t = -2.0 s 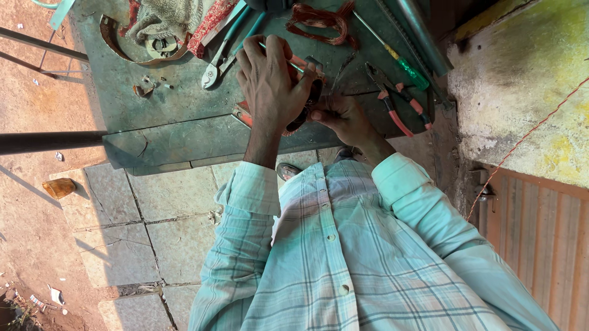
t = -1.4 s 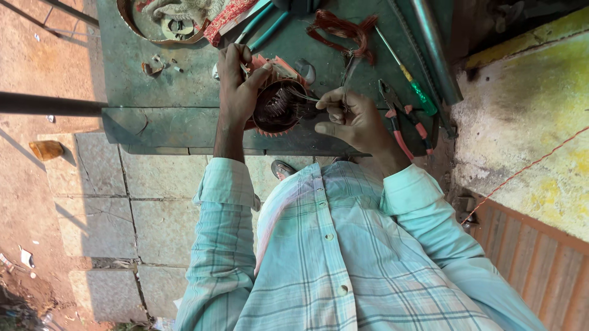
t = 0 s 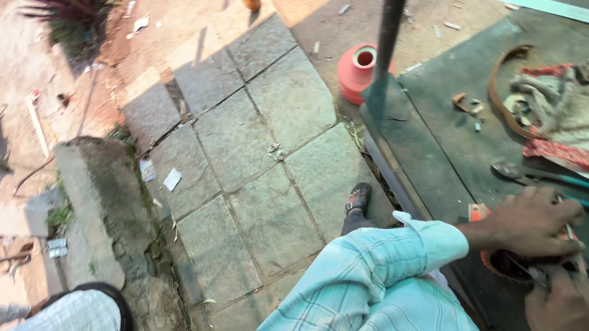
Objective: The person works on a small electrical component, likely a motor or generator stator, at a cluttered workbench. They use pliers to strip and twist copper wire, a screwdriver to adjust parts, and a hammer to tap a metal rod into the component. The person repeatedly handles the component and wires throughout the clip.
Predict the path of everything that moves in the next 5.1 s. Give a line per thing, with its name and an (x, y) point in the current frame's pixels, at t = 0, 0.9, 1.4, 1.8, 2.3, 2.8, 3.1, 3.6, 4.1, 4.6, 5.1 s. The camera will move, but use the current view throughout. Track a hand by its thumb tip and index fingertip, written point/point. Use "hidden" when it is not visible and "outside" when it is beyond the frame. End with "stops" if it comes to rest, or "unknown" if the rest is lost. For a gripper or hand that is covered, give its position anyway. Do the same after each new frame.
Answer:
orange motor stator housing: (517, 248) (539, 249) (547, 254) (551, 257) outside (575, 290) (572, 293) (571, 292) (580, 295) stops
bundle of dark winding wire: (532, 273) (556, 284) (566, 302) (578, 312) outside outside (582, 326) hidden hidden hidden hidden
left hand: (578, 250)/(575, 219) outside/(583, 218) outside outside outside outside outside outside outside outside outside
right hand: (535, 272)/(542, 268) (569, 271)/(579, 275) outside outside outside outside (573, 321)/(586, 328) (587, 319)/outside (574, 316)/outside (546, 304)/(577, 307) (569, 314)/outside

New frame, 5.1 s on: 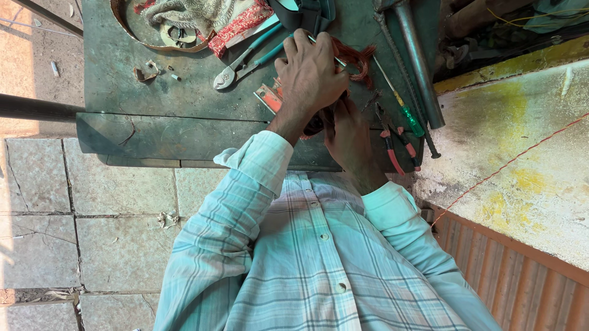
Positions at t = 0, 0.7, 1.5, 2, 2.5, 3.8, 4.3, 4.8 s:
right hand: (325, 119)/(329, 100) (332, 122)/(334, 122) (333, 129)/(346, 129) (352, 113)/(355, 124) (324, 123)/(332, 117) (335, 119)/(334, 113) (318, 127)/(323, 113) (334, 123)/(338, 121)

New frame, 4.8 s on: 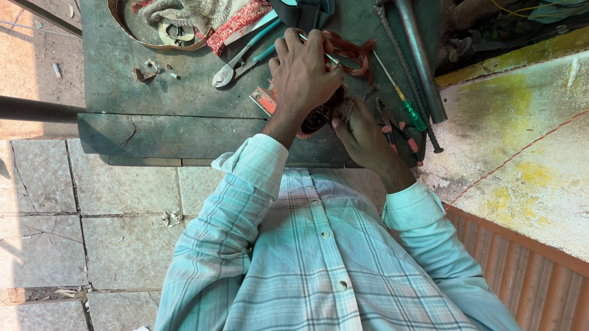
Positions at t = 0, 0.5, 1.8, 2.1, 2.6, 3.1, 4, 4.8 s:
orange motor stator housing: (306, 105) (305, 105) (305, 106) (304, 105) (311, 108) (330, 117) (326, 94) (293, 94)
bundle of dark winding wire: (342, 112) (335, 116) (325, 122) hidden hidden hidden (328, 105) (324, 118)
left hand: (332, 70)/(322, 52) (328, 71)/(318, 53) (329, 73)/(319, 54) (326, 72)/(314, 51) (349, 98)/(342, 70) (368, 117)/(368, 85) (315, 63)/(307, 43) (326, 129)/(326, 74)
right hand: (334, 119)/(339, 117) (347, 116)/(352, 125) (324, 131)/(330, 124) (332, 124)/(329, 120) (332, 130)/(341, 126) (344, 141)/(346, 156) (327, 111)/(329, 131) (316, 126)/(319, 144)

